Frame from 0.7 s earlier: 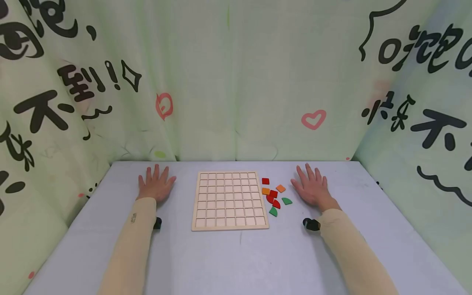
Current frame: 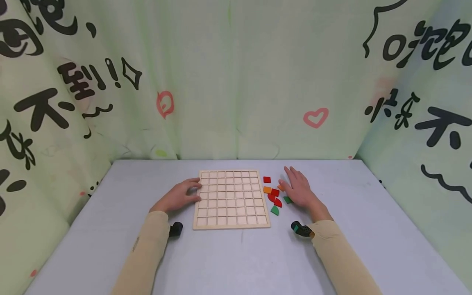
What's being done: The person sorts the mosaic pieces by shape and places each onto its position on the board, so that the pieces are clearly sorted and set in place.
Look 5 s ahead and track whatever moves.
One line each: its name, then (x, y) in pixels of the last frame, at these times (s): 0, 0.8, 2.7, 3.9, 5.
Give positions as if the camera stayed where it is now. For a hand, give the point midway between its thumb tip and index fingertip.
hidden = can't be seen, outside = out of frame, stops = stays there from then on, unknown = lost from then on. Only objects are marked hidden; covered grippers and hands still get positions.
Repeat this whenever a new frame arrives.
red square tile: (267, 179) (267, 179) (264, 173) (232, 182) (222, 186)
right hand: (287, 174) (279, 179) (269, 172) (237, 181) (228, 185)

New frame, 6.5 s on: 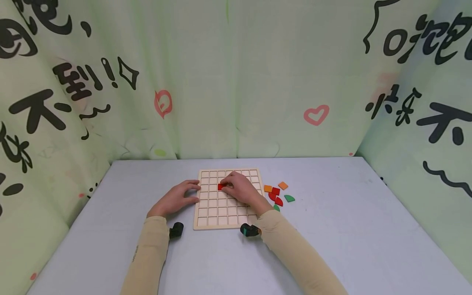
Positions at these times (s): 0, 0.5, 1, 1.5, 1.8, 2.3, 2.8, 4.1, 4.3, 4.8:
right hand: (228, 185) (236, 181) (255, 179) (274, 180) (278, 182) (273, 186) (274, 186) (274, 181) stops

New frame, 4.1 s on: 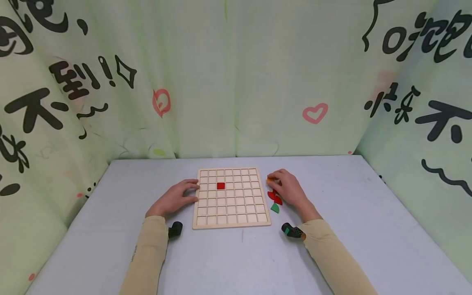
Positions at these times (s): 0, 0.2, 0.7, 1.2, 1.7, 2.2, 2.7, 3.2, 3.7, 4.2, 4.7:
orange square tile: (270, 181) (270, 181) (268, 180) (265, 178) (260, 177) (252, 178) (244, 180) (237, 183) (233, 184) stops
right hand: (274, 180) (273, 179) (271, 179) (268, 177) (263, 177) (256, 179) (247, 181) (240, 183) (237, 184) stops

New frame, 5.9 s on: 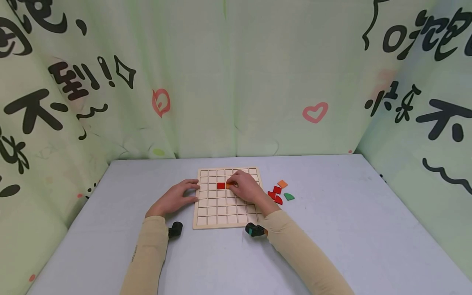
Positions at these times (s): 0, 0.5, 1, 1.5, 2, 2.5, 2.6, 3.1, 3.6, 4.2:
right hand: (235, 184) (235, 184) (236, 182) (255, 178) (285, 178) (289, 182) (288, 182) (287, 183) (287, 182) (280, 177)

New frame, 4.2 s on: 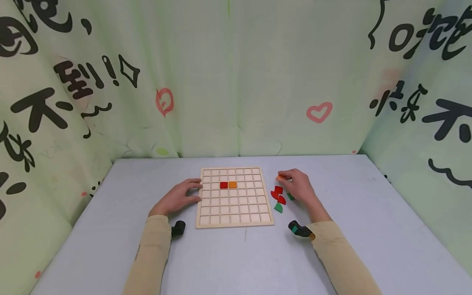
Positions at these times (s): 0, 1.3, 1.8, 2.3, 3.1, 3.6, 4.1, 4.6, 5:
orange square tile: (281, 178) (243, 182) stops
right hand: (283, 176) (247, 181) (245, 183) (246, 182) (245, 183) (251, 178) (270, 178) (287, 184) (285, 186)

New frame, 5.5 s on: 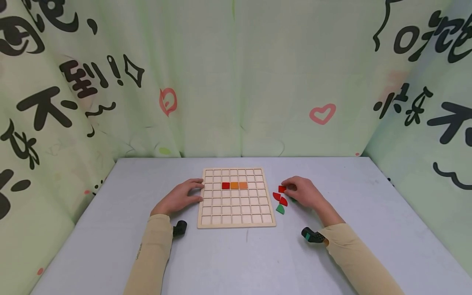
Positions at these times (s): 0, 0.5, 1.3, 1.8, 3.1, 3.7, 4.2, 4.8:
red square tile: (282, 188) (282, 188) (283, 187) (282, 187) (271, 181) (260, 181) (257, 183) (253, 185)
right hand: (288, 187) (287, 186) (286, 186) (286, 187) (275, 180) (264, 180) (260, 182) (256, 184)

